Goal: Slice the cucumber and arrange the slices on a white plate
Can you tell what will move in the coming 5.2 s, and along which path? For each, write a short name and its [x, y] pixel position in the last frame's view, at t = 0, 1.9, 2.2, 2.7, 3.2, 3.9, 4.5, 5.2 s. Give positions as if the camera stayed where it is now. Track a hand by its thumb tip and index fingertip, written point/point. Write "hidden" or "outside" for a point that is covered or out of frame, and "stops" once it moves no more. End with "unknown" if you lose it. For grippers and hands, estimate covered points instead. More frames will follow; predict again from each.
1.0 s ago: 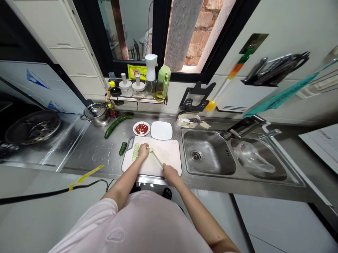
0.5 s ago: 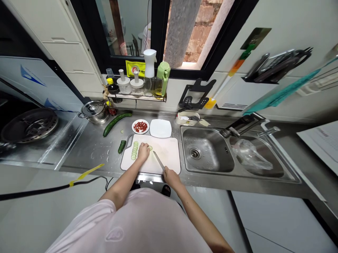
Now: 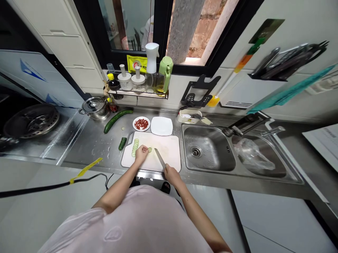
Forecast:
cleaver with black handle: [161, 160] [177, 150] [177, 147] [179, 147] [177, 150] stops
square white plate: [162, 126] [162, 126] [162, 126] [162, 126] [163, 126] [162, 129] [161, 133] [156, 146]
left hand: [149, 150]/[147, 149] [146, 146]/[145, 143] [152, 136]/[150, 133] [154, 133]/[154, 133] [156, 131]/[155, 129] [154, 133]/[152, 132] [152, 137]/[150, 137] [147, 154]/[143, 153]
right hand: [166, 168]/[165, 170] [178, 154]/[178, 155] [177, 153]/[182, 153] [177, 153]/[181, 153] [180, 152]/[185, 150] [175, 141]/[174, 141] [173, 138]/[169, 141] [165, 157]/[167, 157]

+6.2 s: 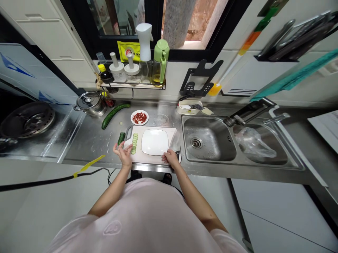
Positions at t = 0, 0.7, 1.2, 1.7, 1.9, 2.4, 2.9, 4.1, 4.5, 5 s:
thin cucumber slice: hidden [133, 150] [133, 151] [135, 149] [144, 147] [154, 144] [155, 140] [151, 139] [153, 138] [154, 136]
left hand: [121, 147]/[119, 143] [134, 152]/[131, 152] [134, 152]/[132, 152] [136, 148]/[134, 147] [142, 145]/[141, 143] [153, 144]/[151, 140] [148, 139]/[154, 148] [152, 140]/[149, 135] [153, 139]/[151, 134] [155, 136]/[154, 133]
right hand: [164, 154]/[165, 153] [165, 154]/[166, 152] [165, 154]/[166, 151] [169, 151]/[170, 149] [166, 147]/[167, 144] [156, 141]/[153, 140] [158, 138]/[156, 139] [156, 142]/[155, 143] [156, 141]/[155, 143] [157, 138]/[157, 140]

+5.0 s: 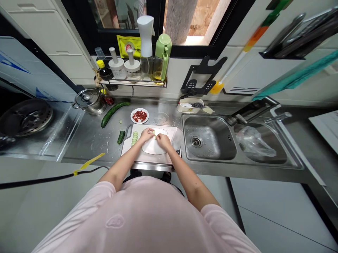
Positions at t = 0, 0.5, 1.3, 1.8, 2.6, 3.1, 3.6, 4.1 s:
left hand: [155, 135]/[154, 131] [153, 134]/[153, 131] [154, 132]/[155, 130] [154, 132]/[155, 130] [154, 132]/[155, 130] [154, 132]/[155, 129] [149, 137]/[148, 135] [132, 149]/[130, 147]
right hand: [157, 137]/[157, 138] [156, 138]/[156, 137] [156, 136]/[156, 135] [157, 136]/[156, 135] [156, 136]/[156, 135] [156, 136]/[156, 135] [159, 142]/[159, 138] [166, 150]/[164, 147]

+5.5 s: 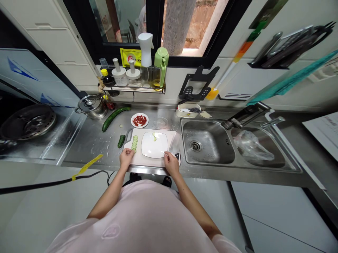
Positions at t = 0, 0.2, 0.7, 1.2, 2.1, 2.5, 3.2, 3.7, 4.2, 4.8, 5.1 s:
thin cucumber slice: [134, 149] [135, 148] [151, 151] [153, 152] [153, 146] [153, 144] [152, 143] [151, 143] [154, 137] stops
left hand: [134, 150]/[131, 152] [135, 148]/[133, 150] [150, 150]/[147, 150] [153, 152]/[151, 151] [151, 143]/[156, 151] [151, 143]/[152, 145] [152, 145]/[148, 141] [153, 144]/[149, 141] [154, 139]/[151, 136] [151, 138]/[152, 136] [151, 137]/[152, 136]
right hand: [166, 155]/[164, 153] [166, 154]/[164, 152] [156, 151]/[154, 148] [155, 151]/[153, 153] [156, 145]/[154, 146] [156, 144]/[154, 145] [155, 144]/[154, 146] [156, 145]/[155, 146] [157, 138]/[157, 139] [157, 135]/[157, 136] [157, 136]/[157, 136]

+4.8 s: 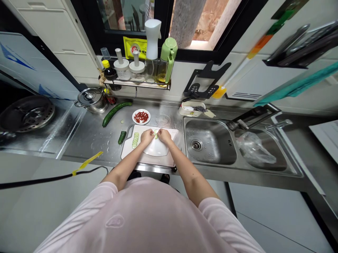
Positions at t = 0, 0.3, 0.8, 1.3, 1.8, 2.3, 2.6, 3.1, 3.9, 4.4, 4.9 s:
left hand: [153, 135]/[154, 134] [152, 135]/[153, 134] [153, 135]/[153, 134] [154, 136]/[153, 135] [154, 135]/[153, 134] [154, 137]/[156, 135] [154, 137]/[157, 136] [154, 137]/[157, 136] [154, 141]/[156, 140] [135, 149]/[134, 146] [134, 149]/[132, 148]
right hand: [159, 133]/[159, 134] [159, 133]/[159, 134] [159, 133]/[160, 132] [160, 133]/[161, 132] [160, 133]/[161, 132] [161, 134]/[162, 133] [162, 134]/[163, 133] [162, 133]/[163, 133] [160, 140]/[159, 140] [166, 150]/[164, 150] [167, 151]/[166, 151]

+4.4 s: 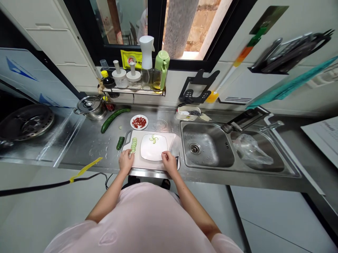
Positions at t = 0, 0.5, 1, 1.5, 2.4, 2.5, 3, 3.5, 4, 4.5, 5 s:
thin cucumber slice: [133, 151] [133, 151] [133, 152] [137, 151] [148, 148] [148, 148] [150, 146] [150, 146] [150, 142] [152, 142] [157, 148]
right hand: [163, 154]/[162, 155] [165, 155]/[163, 155] [165, 155]/[164, 155] [164, 153]/[163, 153] [150, 144]/[149, 145] [150, 144]/[149, 146] [153, 143]/[152, 145] [153, 145]/[152, 146] [153, 145]/[152, 146] [154, 145]/[154, 147] [159, 149]/[159, 151]

